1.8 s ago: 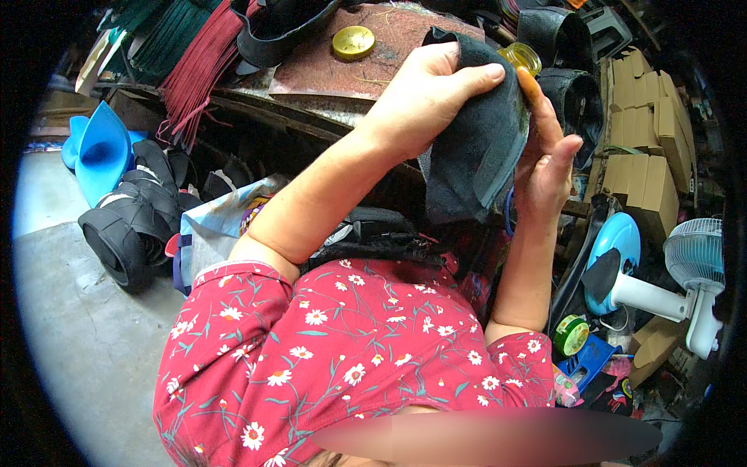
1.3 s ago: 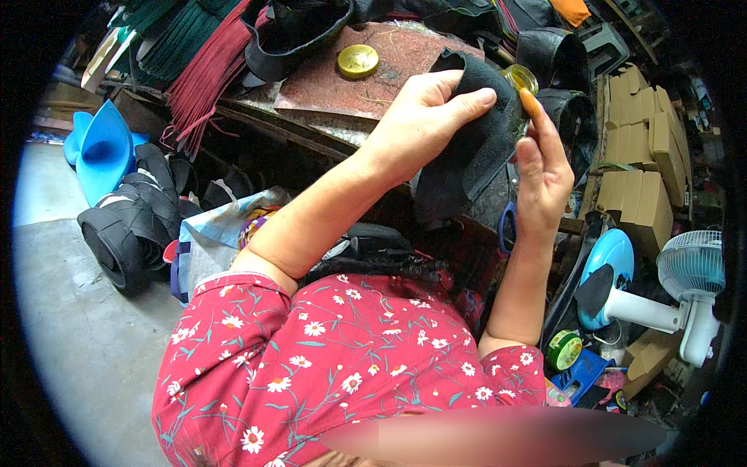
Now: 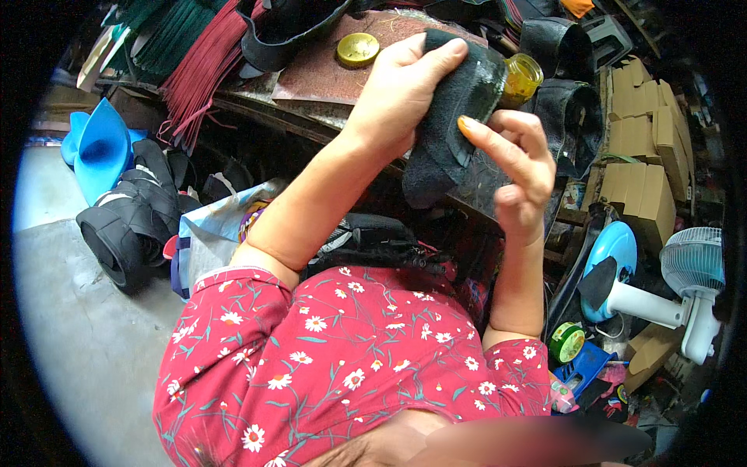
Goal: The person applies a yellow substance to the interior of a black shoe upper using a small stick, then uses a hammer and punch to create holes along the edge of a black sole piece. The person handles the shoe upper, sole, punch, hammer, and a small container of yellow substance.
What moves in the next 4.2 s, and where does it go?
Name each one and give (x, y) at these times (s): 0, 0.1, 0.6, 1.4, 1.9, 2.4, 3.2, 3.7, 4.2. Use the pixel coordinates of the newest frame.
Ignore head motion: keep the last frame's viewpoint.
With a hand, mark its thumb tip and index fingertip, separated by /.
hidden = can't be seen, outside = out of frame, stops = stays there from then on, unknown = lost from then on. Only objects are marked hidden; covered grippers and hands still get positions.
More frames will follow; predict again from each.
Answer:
black leather shoe upper: (455, 117) (454, 111) (463, 117) (464, 123) (472, 135) (533, 93) (505, 85) (473, 57) (460, 97)
left hand: (463, 45)/(476, 54) (447, 32)/(464, 42) (481, 58)/(492, 66) (482, 63)/(496, 72) (494, 79)/(502, 89) (528, 64)/(535, 65) (462, 14)/(461, 22) outside (432, 50)/(458, 49)
right hand: (521, 194)/(481, 116) (527, 108)/(525, 83) (535, 77)/(547, 62) (550, 177)/(518, 102) (536, 159)/(526, 90) (518, 133)/(615, 113) (591, 93)/(629, 76) (498, 113)/(549, 64) (573, 101)/(580, 69)

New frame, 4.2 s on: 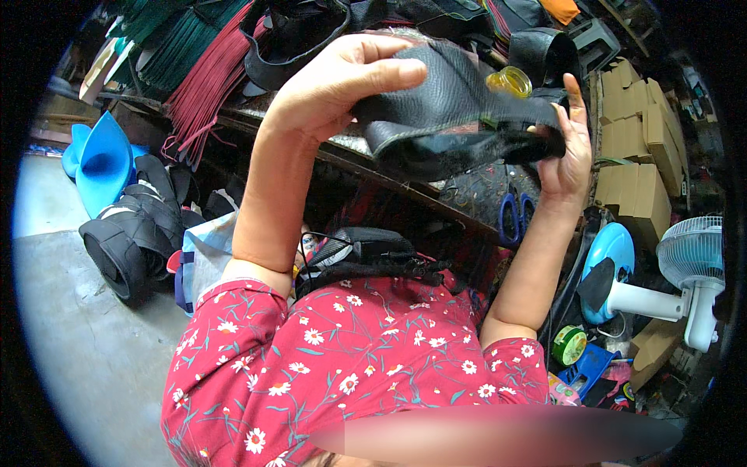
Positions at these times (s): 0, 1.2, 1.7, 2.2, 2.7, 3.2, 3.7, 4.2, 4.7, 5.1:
black leather shoe upper: (449, 111) (458, 118) (467, 126) (472, 133) (466, 129) (467, 128) (464, 127) (478, 134) (512, 154) (463, 118)
left hand: (420, 69)/(445, 66) (452, 77)/(470, 56) (469, 71)/(487, 57) (477, 76)/(493, 68) (477, 69)/(494, 61) (475, 62)/(493, 56) (471, 59)/(489, 55) (501, 83)/(501, 74) (463, 177)/(469, 153) (438, 67)/(467, 52)
right hand: (558, 107)/(563, 75) (548, 92)/(533, 78) (513, 133)/(515, 89) (515, 136)/(511, 85) (518, 156)/(512, 111) (508, 175)/(490, 133) (508, 172)/(476, 164) (544, 162)/(552, 127) (594, 105)/(627, 68) (503, 90)/(519, 72)

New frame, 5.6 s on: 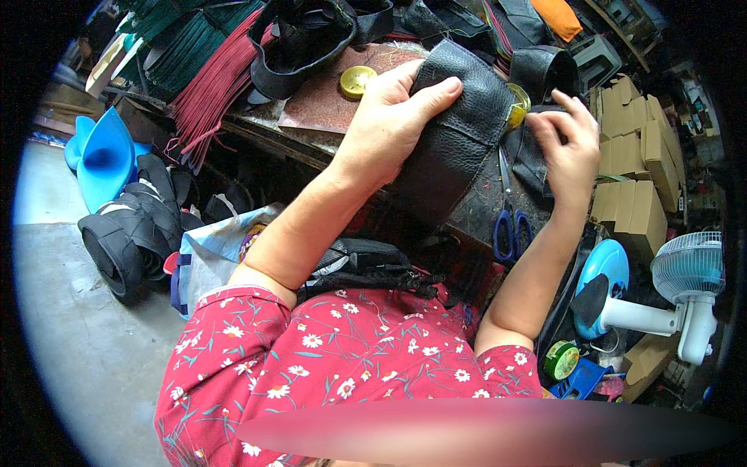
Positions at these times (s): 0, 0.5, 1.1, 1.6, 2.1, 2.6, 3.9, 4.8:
black leather shoe upper: (458, 131) (473, 135) (459, 131) (486, 133) (467, 157) (456, 134) (450, 131) (342, 42)
left hand: (458, 81)/(468, 76) (475, 86)/(489, 82) (464, 70)/(474, 71) (498, 106)/(504, 103) (488, 88)/(499, 96) (465, 69)/(478, 76) (456, 72)/(470, 78) outside
right hand: (525, 118)/(538, 109) (566, 172)/(532, 97) (516, 181)/(486, 138) (536, 145)/(523, 109) (540, 198)/(504, 128) (478, 244)/(469, 153) (512, 282)/(460, 172) (520, 125)/(504, 81)

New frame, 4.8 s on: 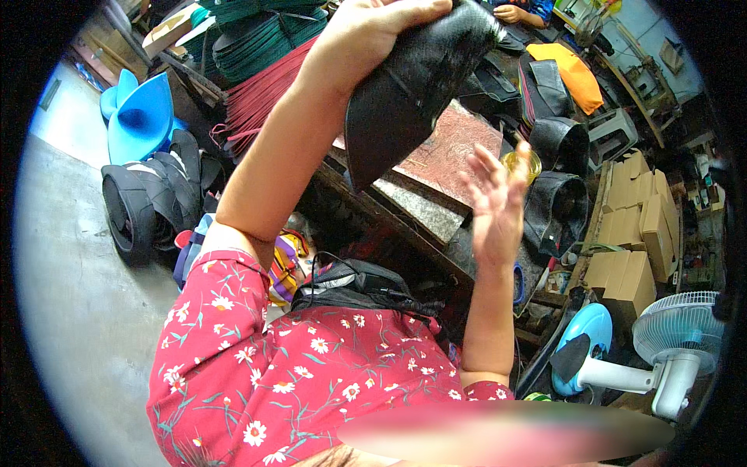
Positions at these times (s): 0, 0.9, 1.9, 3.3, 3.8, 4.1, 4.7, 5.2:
black leather shoe upper: (414, 88) (503, 133) (545, 80) (467, 25) (469, 32) (469, 32) hidden hidden
yellow jar lid: (409, 122) (409, 122) (409, 122) (409, 122) (409, 122) (409, 122) (439, 131) (462, 138)
left hand: (433, 1)/(448, 7) (477, 99)/(477, 108) (492, 30)/(507, 43) outside outside outside (446, 127)/(451, 117) (457, 139)/(465, 121)
right hand: (530, 180)/(524, 144) (553, 186)/(591, 177) (616, 121)/(628, 103) (500, 28)/(530, 25) (507, 36)/(541, 34) (528, 34)/(558, 40) (551, 166)/(600, 159) (514, 171)/(564, 150)

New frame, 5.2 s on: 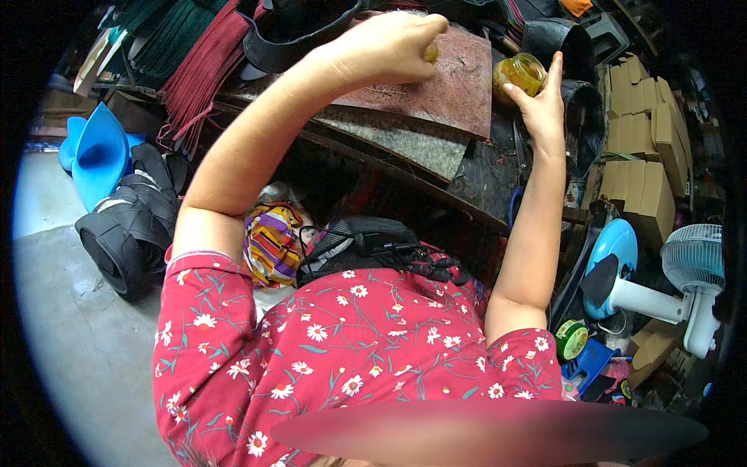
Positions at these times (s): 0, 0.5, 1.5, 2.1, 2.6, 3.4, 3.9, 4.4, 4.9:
glass jar of yellow glue: (518, 78) (459, 81) (470, 131) (485, 158) (483, 141) (477, 142) (464, 142) (483, 132) (538, 83)
yellow jar lid: (430, 51) (432, 35) (464, 81) (478, 120) (507, 135) (497, 136) (488, 136) (505, 126) (550, 76)
left hand: (426, 56)/(431, 33) (442, 48)/(439, 20) (469, 77)/(496, 67) (486, 141)/(466, 66) (479, 172)/(493, 100) (463, 163)/(483, 107) (459, 174)/(479, 105) (478, 165)/(496, 97) (534, 116)/(528, 57)
right hand: (506, 82)/(560, 53) (455, 98)/(524, 42) (499, 138)/(523, 71) (481, 183)/(555, 121) (500, 164)/(536, 94) (483, 132)/(505, 117) (589, 201)/(535, 127) (618, 181)/(555, 91) (591, 182)/(553, 138)

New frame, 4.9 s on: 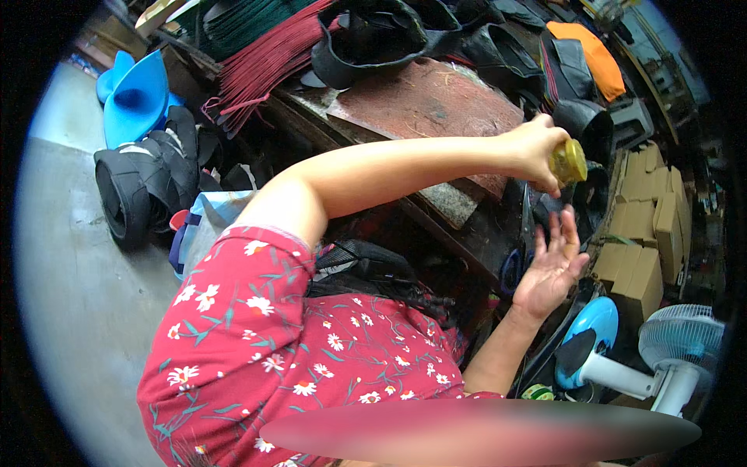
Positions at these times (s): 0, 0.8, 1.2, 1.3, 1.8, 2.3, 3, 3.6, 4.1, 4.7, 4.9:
glass jar of yellow glue: (564, 165) (548, 134) stops
yellow jar lid: (575, 161) (561, 125) stops
reddish-brown rectangular board: (432, 111) (432, 111) (432, 111) (443, 120) (431, 141) (434, 156) (536, 178) (328, 126) (246, 146) (219, 222) (216, 226)
left hand: (552, 193)/(560, 140) (502, 139)/(506, 111) (385, 109)/(383, 83) (383, 115)/(380, 90) (363, 123)/(341, 87) (382, 71)/(363, 42) (398, 83)/(379, 80) (272, 137)/(274, 118) (182, 168)/(195, 157) (181, 215)/(190, 204) (182, 215)/(190, 203)
right hand: (589, 258)/(565, 215) (490, 214)/(519, 185) (473, 176)/(502, 138) (491, 171)/(522, 138) (487, 194)/(531, 163) (499, 188)/(541, 173) (602, 263)/(621, 243) (441, 133)/(481, 94) (424, 139)/(464, 89) (498, 159)/(517, 127) (503, 164)/(522, 135)

